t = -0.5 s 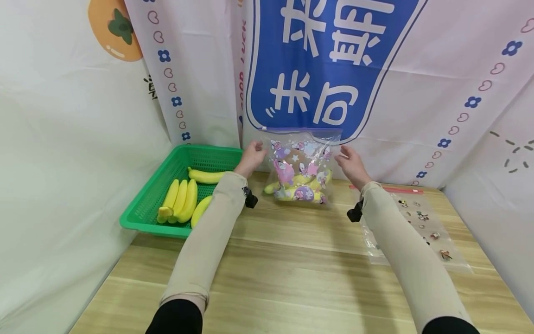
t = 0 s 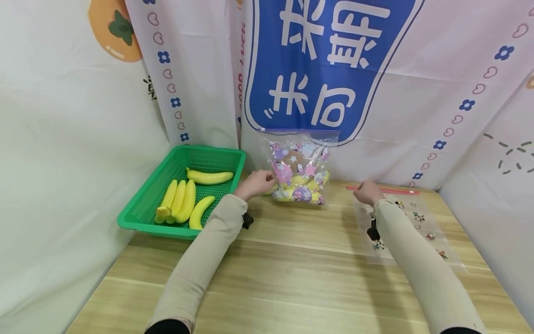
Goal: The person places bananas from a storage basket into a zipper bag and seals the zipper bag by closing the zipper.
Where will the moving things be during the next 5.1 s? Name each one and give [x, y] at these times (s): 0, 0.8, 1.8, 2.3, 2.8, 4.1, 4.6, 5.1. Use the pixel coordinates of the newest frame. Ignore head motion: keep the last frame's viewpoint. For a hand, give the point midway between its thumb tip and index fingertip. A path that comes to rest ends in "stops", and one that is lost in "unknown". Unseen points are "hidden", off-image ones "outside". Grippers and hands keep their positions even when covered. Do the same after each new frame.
clear zipper bag with red zip: [407, 227] [404, 227] [386, 232] [363, 232] [358, 238] [353, 247] [341, 219] [333, 214]
left hand: [268, 183] [274, 203] [279, 211] [300, 205] [299, 214] [301, 215] [305, 219] [304, 209]
right hand: [351, 196] [349, 213] [346, 214] [325, 231] [314, 242] [317, 195] [319, 189] [310, 189]

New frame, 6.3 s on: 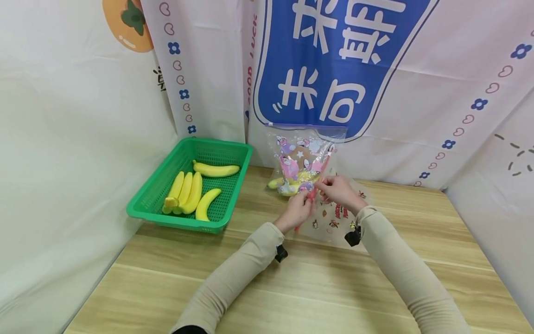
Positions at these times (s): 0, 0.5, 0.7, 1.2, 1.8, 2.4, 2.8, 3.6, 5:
clear zipper bag with red zip: [335, 212] [336, 210] [336, 210] [338, 211] [333, 210] [335, 211] [337, 207] [337, 204] [345, 216]
left hand: [305, 201] [305, 201] [304, 201] [307, 202] [298, 203] [296, 202] [290, 199] [284, 199] [281, 171]
right hand: [310, 188] [315, 187] [315, 185] [314, 188] [323, 189] [321, 192] [328, 189] [341, 187] [327, 189]

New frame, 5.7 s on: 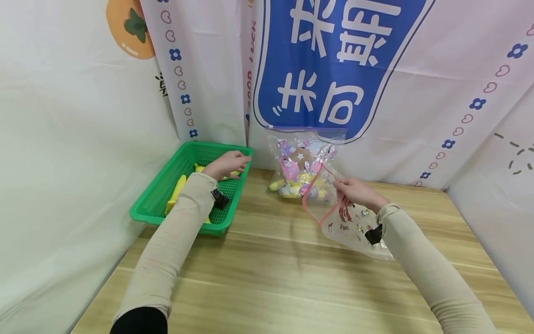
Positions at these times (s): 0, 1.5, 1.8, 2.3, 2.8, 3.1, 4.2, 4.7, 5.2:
single yellow banana: [207, 219] [207, 219] [216, 198] [215, 202] [219, 195] [216, 189] [242, 177] [269, 184] [290, 190]
left hand: [242, 161] [217, 191] [217, 196] [215, 192] [221, 177] [219, 169] [237, 150] [265, 161] [282, 166]

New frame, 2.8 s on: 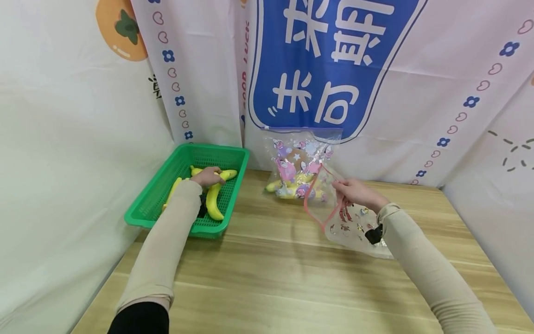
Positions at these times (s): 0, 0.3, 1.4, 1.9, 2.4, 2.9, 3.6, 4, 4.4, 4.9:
clear zipper bag with red zip: [346, 214] [346, 215] [346, 215] [345, 215] [346, 214] [346, 213] [345, 212] [340, 211] stops
single yellow banana: [212, 199] [209, 192] [233, 180] [262, 187] [285, 193] [292, 200] [302, 205] [305, 205] [312, 210] [336, 226]
left hand: [217, 179] [215, 171] [232, 151] [261, 162] [278, 166] [286, 172] [292, 180] [297, 185] [302, 193] [297, 186]

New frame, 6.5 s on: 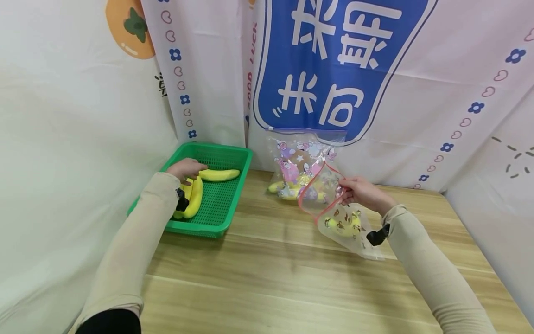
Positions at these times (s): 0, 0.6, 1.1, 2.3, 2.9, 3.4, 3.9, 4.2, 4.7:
bunch of yellow bananas: [191, 199] [191, 199] [186, 198] [214, 200] [217, 200] [215, 198] [213, 197] [209, 191] [207, 178]
left hand: [196, 165] [182, 167] [177, 177] [196, 190] [203, 189] [203, 190] [204, 189] [201, 184] [194, 170]

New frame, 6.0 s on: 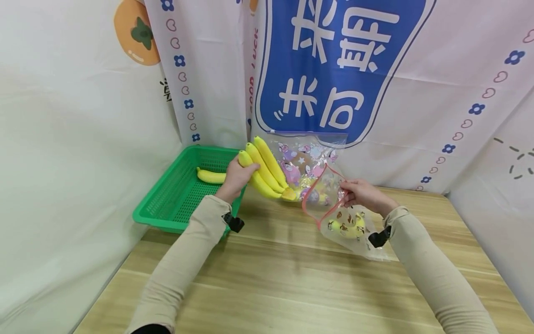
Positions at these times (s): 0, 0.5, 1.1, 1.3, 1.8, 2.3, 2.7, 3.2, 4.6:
bunch of yellow bananas: [264, 170] [294, 174] [305, 179] [308, 184] [310, 189] [317, 198] [320, 203] [325, 205] [337, 213]
left hand: [249, 161] [276, 166] [288, 168] [291, 172] [295, 180] [303, 188] [304, 194] [305, 198] [289, 185]

